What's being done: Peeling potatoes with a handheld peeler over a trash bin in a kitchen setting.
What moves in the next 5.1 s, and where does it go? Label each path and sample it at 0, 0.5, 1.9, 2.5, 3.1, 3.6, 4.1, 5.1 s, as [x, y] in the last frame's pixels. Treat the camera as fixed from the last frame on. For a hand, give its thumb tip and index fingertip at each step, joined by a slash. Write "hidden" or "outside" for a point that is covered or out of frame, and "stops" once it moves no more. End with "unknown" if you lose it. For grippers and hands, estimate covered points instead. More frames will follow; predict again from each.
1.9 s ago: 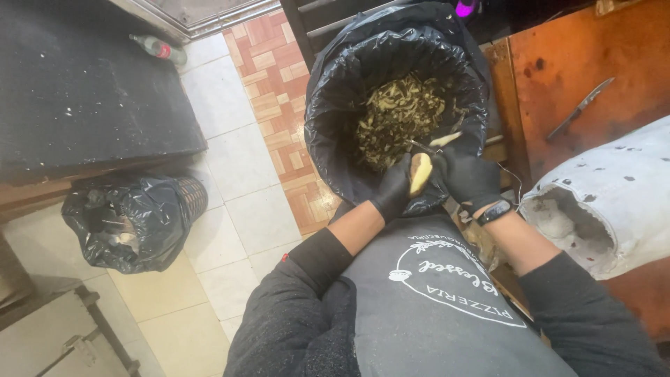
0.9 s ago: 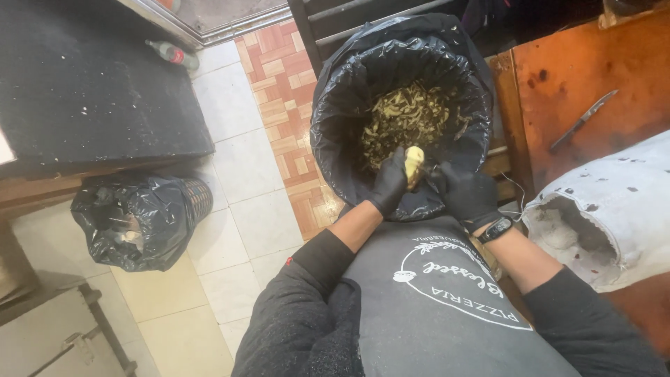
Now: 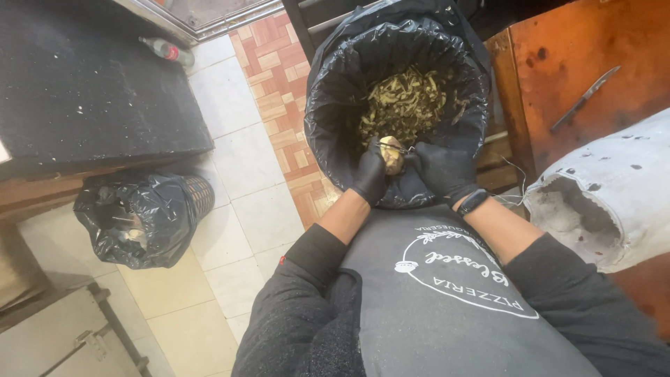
oval yellow potato: [392, 154] [408, 161] [411, 159] [407, 153] [413, 163] [412, 153] [406, 157] [414, 158]
dark handheld peeler: [402, 150] [416, 169] [432, 147] [416, 162] [437, 141] [416, 166] [422, 143] [426, 166]
left hand: [377, 137]/[396, 144] [392, 140]/[414, 146] [401, 142]/[419, 149] [394, 136]/[419, 144] [400, 139]/[422, 149] [397, 136]/[419, 138] [398, 141]/[414, 145] [403, 139]/[422, 140]
right hand: [411, 158]/[420, 158] [425, 172]/[434, 168] [433, 145]/[442, 150] [424, 167]/[431, 158] [444, 135]/[450, 143] [426, 174]/[436, 166] [420, 148]/[434, 151] [437, 167]/[445, 165]

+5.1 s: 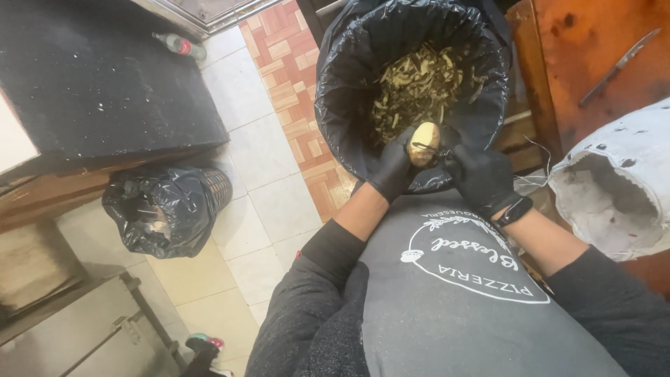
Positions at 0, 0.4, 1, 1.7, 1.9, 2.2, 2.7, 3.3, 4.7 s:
oval yellow potato: [423, 145] [432, 149] [425, 156] [418, 153] [421, 154] [415, 155] [413, 151] [414, 160] [421, 156]
dark handheld peeler: [435, 153] [443, 119] [436, 124] [435, 135] [437, 134] [433, 132] [437, 143] [435, 143] [447, 135]
left hand: [411, 124]/[431, 125] [421, 132]/[439, 131] [412, 132]/[434, 141] [407, 139]/[419, 142] [411, 144]/[418, 137] [402, 148]/[410, 138] [402, 148]/[407, 138] [400, 155]/[407, 144] [412, 144]/[431, 145]
right hand: [446, 153]/[456, 151] [452, 127]/[463, 135] [443, 133]/[457, 137] [440, 144]/[452, 144] [442, 139]/[442, 144] [439, 140]/[451, 145] [443, 147]/[457, 149] [445, 153]/[447, 160] [458, 147]/[462, 141]

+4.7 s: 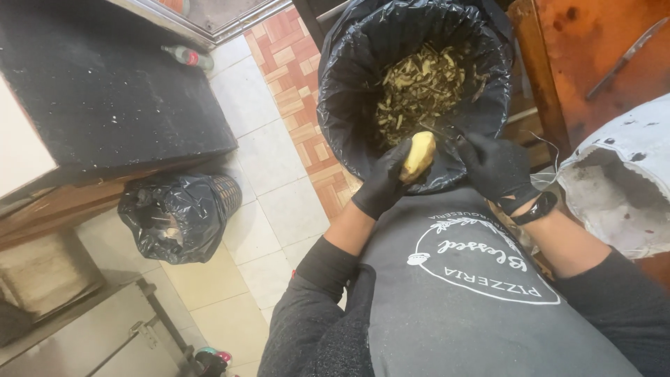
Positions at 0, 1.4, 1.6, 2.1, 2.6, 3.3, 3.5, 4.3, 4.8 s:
oval yellow potato: [419, 155] [411, 153] [416, 159] [413, 154] [429, 161] [436, 151] [427, 147] [405, 154] [415, 161]
dark handheld peeler: [444, 133] [437, 143] [437, 131] [435, 133] [450, 130] [454, 153] [451, 139] [421, 151] [435, 154]
left hand: [409, 142]/[429, 143] [425, 164]/[421, 151] [427, 169]/[425, 157] [422, 164]/[428, 159] [428, 166]/[443, 159] [445, 172]/[448, 144] [445, 163]/[443, 140] [420, 168]/[421, 170] [432, 171]/[433, 177]
right hand: [455, 145]/[460, 138] [442, 148]/[450, 134] [446, 141]/[459, 142] [442, 152]/[451, 144] [454, 138]/[463, 139] [455, 146]/[455, 139] [458, 148]/[466, 148] [428, 155]/[440, 153] [440, 155]/[448, 149]

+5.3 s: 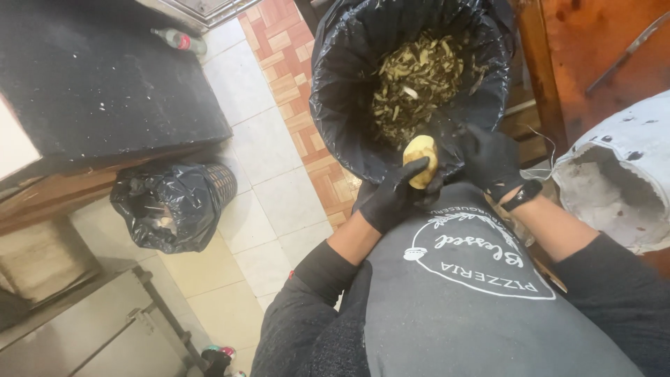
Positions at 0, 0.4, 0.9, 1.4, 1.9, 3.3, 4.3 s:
oval yellow potato: [420, 160] [431, 154] [414, 147] [426, 164] [421, 157] [408, 165] [427, 164]
dark handheld peeler: [448, 132] [455, 145] [430, 137] [431, 123] [450, 127] [436, 132] [447, 167]
left hand: [423, 158]/[436, 163] [424, 156]/[451, 160] [420, 158]/[433, 154] [431, 191]/[435, 169] [442, 174]/[431, 143] [422, 177]/[421, 158] [428, 164]/[441, 165]
right hand: [456, 137]/[460, 128] [457, 153]/[455, 142] [445, 149]/[454, 143] [438, 132]/[453, 136] [460, 137]/[461, 138] [435, 142]/[444, 140] [447, 156]/[456, 153]

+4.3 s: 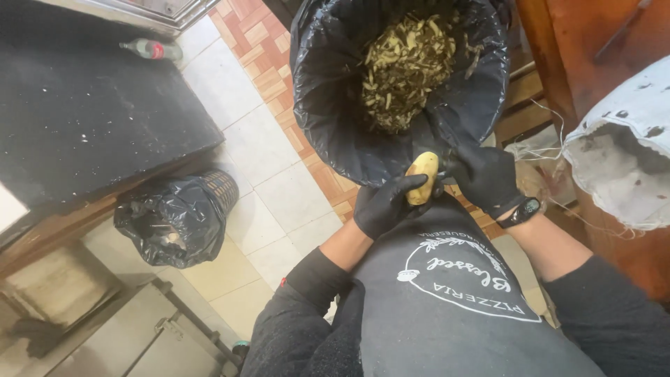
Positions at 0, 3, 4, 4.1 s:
dark handheld peeler: [444, 174] hidden hidden [585, 249]
left hand: [422, 179]/[437, 175] [618, 183]/[613, 182] [439, 155]/[465, 144] [428, 155]/[454, 145]
right hand: [443, 164]/[452, 158] [642, 238]/[659, 233] [668, 254]/[669, 250] [600, 251]/[591, 239]

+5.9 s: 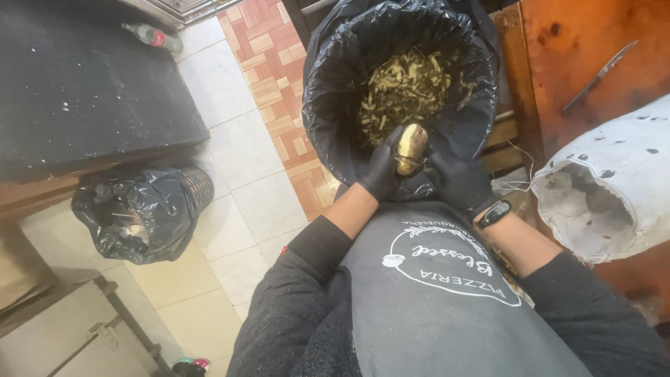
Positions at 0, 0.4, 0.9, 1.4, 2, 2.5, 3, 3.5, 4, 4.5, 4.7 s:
large oblong potato: [410, 149] [419, 155] [405, 153] [388, 150] [392, 159] [402, 148] [410, 151] [424, 153] [423, 158] [405, 147] [412, 151]
dark handheld peeler: [417, 161] [434, 137] [421, 140] [400, 136] [409, 134] [409, 154] [435, 123] [443, 129] [426, 119] [430, 138] [432, 128]
left hand: [399, 126]/[418, 129] [400, 134]/[417, 133] [390, 137]/[410, 139] [377, 130]/[396, 134] [380, 141]/[394, 140] [385, 129]/[409, 128] [395, 131]/[422, 132] [408, 133]/[427, 135] [405, 138]/[418, 135] [425, 158]/[409, 133] [424, 161]/[410, 135]
right hand: [429, 163]/[435, 158] [432, 137]/[436, 137] [420, 153]/[426, 142] [402, 140]/[412, 146] [414, 132]/[422, 143] [420, 160]/[425, 147] [442, 124]/[443, 132] [440, 133]/[442, 134] [431, 126]/[440, 141] [432, 135]/[438, 138] [432, 136]/[444, 144]

